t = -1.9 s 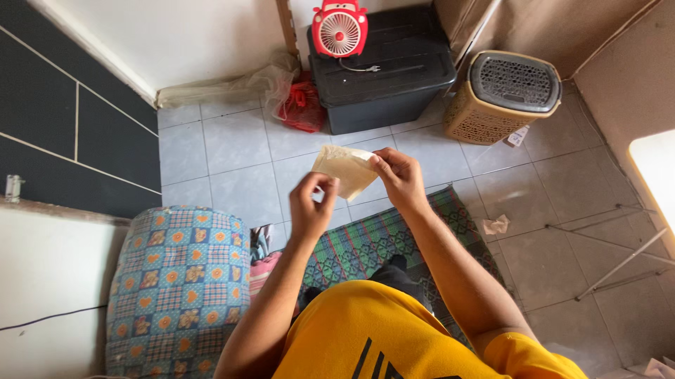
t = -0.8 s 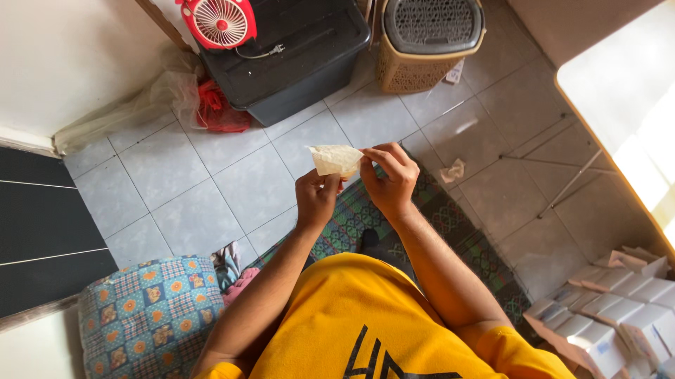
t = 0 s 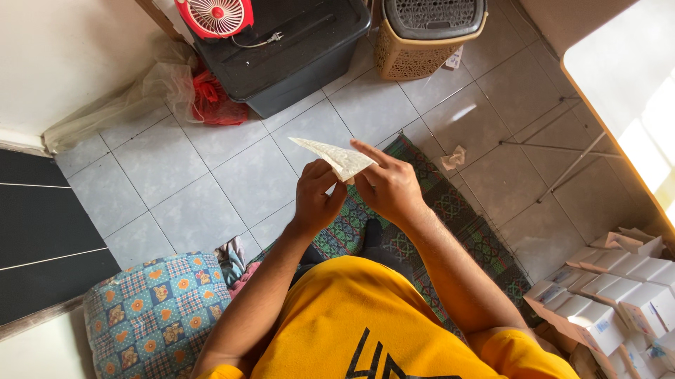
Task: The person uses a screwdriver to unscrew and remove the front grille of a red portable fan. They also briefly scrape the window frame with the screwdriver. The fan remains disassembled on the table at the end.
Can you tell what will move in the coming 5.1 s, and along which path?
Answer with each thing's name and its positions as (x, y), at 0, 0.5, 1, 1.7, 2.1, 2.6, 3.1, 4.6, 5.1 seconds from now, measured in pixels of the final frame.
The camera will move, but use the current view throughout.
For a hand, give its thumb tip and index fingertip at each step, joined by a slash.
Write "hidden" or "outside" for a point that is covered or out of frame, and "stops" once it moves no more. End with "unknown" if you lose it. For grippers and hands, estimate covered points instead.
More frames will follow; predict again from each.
cream padded envelope: (339, 158) (345, 147) (339, 140) (348, 146) (340, 135) (339, 130) (329, 133) (451, 84) (506, 13)
small black-handled screwdriver: hidden hidden hidden hidden (381, 154) (399, 147) (395, 185) (572, 120) (593, 54)
left hand: (344, 179)/(350, 175) (343, 178)/(346, 177) (326, 154)/(334, 148) (332, 160)/(332, 156) (322, 151)/(322, 146) (322, 148)/(321, 142) (313, 149)/(316, 145) (423, 66)/(426, 71) outside
right hand: (362, 172)/(360, 167) (364, 168)/(361, 154) (365, 167)/(361, 146) (362, 171)/(365, 161) (385, 153)/(384, 148) (437, 137)/(433, 136) (401, 161)/(390, 151) (592, 117)/(581, 89) (585, 58)/(606, 38)

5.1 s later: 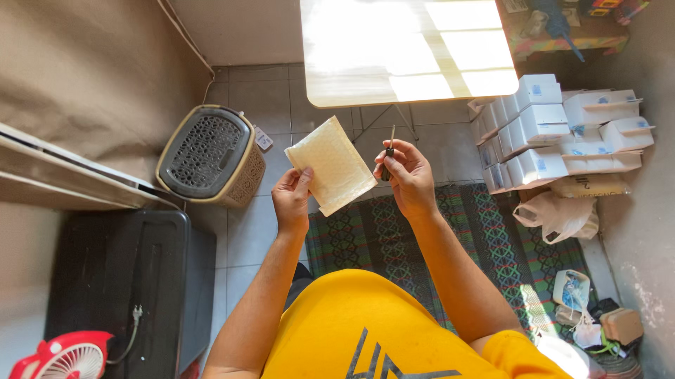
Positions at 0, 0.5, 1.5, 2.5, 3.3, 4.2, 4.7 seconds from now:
cream padded envelope: (331, 166) (240, 62) outside (190, 50) (213, 97) (217, 89) (217, 89)
small black-handled screwdriver: (389, 154) (344, 117) (320, 30) (243, 104) (263, 131) (251, 157) (244, 172)
red portable fan: (65, 360) (65, 360) (65, 360) (65, 360) (65, 360) (135, 165) (146, 165)
left hand: (308, 171)/(312, 169) (267, 114)/(273, 117) (264, 40)/(270, 40) (223, 148)/(223, 147) (209, 163)/(208, 160) (143, 164)/(115, 153) (154, 165)/(131, 159)
right hand: (388, 158)/(386, 144) (343, 121)/(343, 111) (319, 34)/(318, 32) (237, 114)/(242, 108) (258, 138)/(260, 128) (241, 198)/(235, 194) (245, 176)/(244, 172)

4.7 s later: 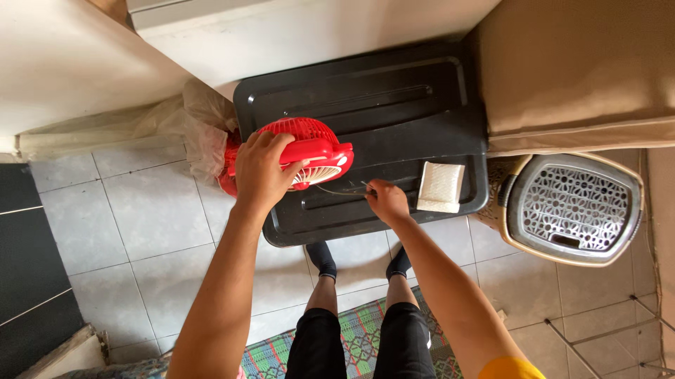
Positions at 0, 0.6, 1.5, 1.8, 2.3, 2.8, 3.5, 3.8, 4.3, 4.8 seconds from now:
small black-handled screwdriver: (371, 191) (490, 162) (659, 46) (655, 62) outside outside outside outside outside outside
red portable fan: (295, 157) (367, 160) outside outside outside outside outside outside outside outside
left hand: (302, 160)/(291, 140) (332, 164)/(308, 144) outside outside outside outside outside outside outside outside
right hand: (368, 195)/(371, 191) (479, 162)/(482, 156) (649, 33)/(657, 23) (651, 49)/(660, 44) outside outside outside outside outside outside

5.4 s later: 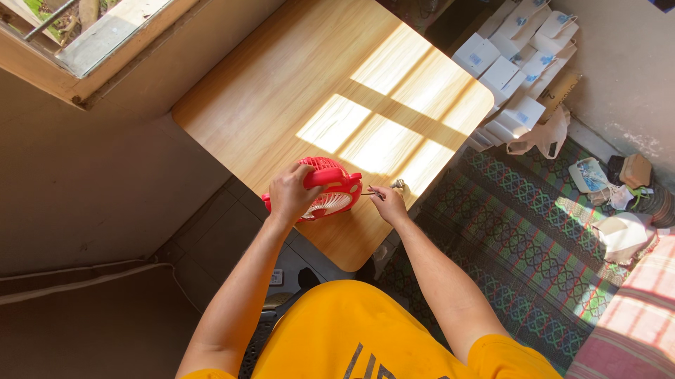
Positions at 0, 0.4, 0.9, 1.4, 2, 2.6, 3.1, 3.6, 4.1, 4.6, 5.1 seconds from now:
small black-handled screwdriver: (377, 193) (381, 194) (390, 193) (404, 170) (439, 123) (455, 113) (524, 115) (643, 132) (663, 95) (638, 12) outside
red portable fan: (321, 189) (323, 188) (324, 189) (322, 172) stops
left hand: (322, 185)/(313, 173) (325, 189)/(316, 173) (329, 184)/(313, 159) (352, 174)/(341, 149) (395, 138)/(390, 110) (413, 126)/(410, 96) (492, 119)/(490, 94) (621, 124)/(624, 99) (633, 62)/(642, 42) outside outside
right hand: (371, 197)/(370, 189) (374, 197)/(372, 190) (386, 193)/(383, 186) (396, 171)/(391, 162) (430, 125)/(422, 114) (445, 109)/(438, 97) (515, 115)/(506, 105) (637, 128)/(628, 117) (660, 87)/(652, 77) (634, 5)/outside outside

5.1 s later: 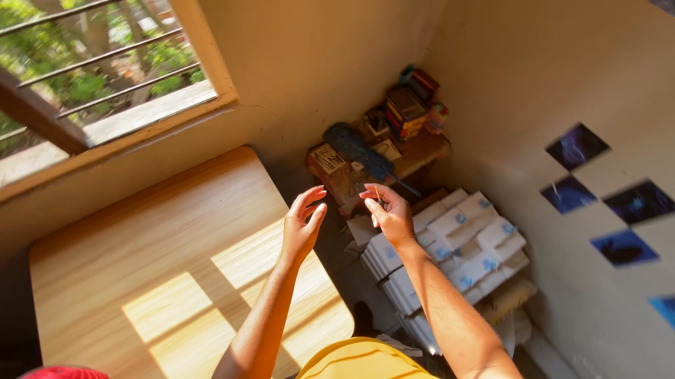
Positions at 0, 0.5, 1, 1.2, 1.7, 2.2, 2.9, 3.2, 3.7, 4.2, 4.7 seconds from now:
small black-handled screwdriver: (382, 201) (318, 157) (240, 153) (224, 138) (185, 79) (152, 27) outside outside outside outside outside
left hand: (324, 206)/(322, 188) (280, 194)/(269, 179) (206, 192)/(193, 178) (191, 181)/(177, 168) (164, 110)/(130, 101) (127, 32)/(95, 17) outside outside outside outside outside
right hand: (370, 203)/(368, 188) (311, 164)/(303, 158) (232, 158)/(224, 154) (217, 143)/(208, 139) (178, 84)/(169, 80) (144, 32)/(133, 27) outside outside outside outside outside

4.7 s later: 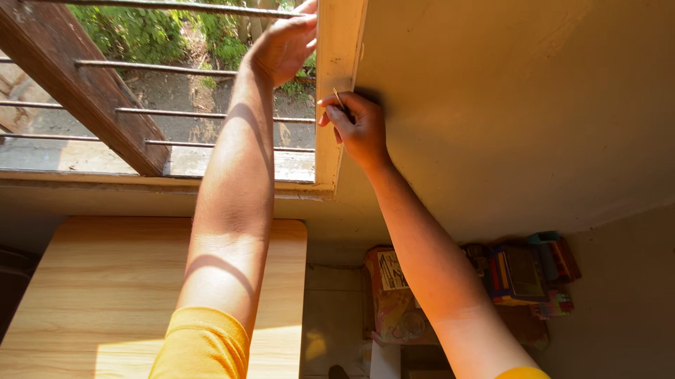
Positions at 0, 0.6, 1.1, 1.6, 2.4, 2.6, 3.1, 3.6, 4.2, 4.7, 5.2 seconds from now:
small black-handled screwdriver: (345, 107) (346, 119) (342, 108) (341, 109) (335, 111) (334, 107) (330, 116) (296, 164) (214, 229) (210, 215) (252, 180)
left hand: (315, 26)/outside (313, 3)/outside (325, 21)/(315, 36) (328, 27)/(323, 35) (320, 17)/(327, 25) (297, 12)/(303, 15) (212, 91)/(226, 58) (181, 184)/(217, 142) (230, 243)/(232, 230) (221, 219)/(231, 210) (258, 184)/(266, 179)
right hand: (329, 109)/(321, 107) (335, 117)/(325, 119) (332, 109)/(325, 112) (328, 109)/(321, 109) (323, 110)/(317, 110) (324, 104)/(323, 110) (318, 116)/(309, 119) (284, 165)/(273, 167) (197, 234)/(192, 222) (263, 197)/(255, 163) (275, 81)/(281, 81)

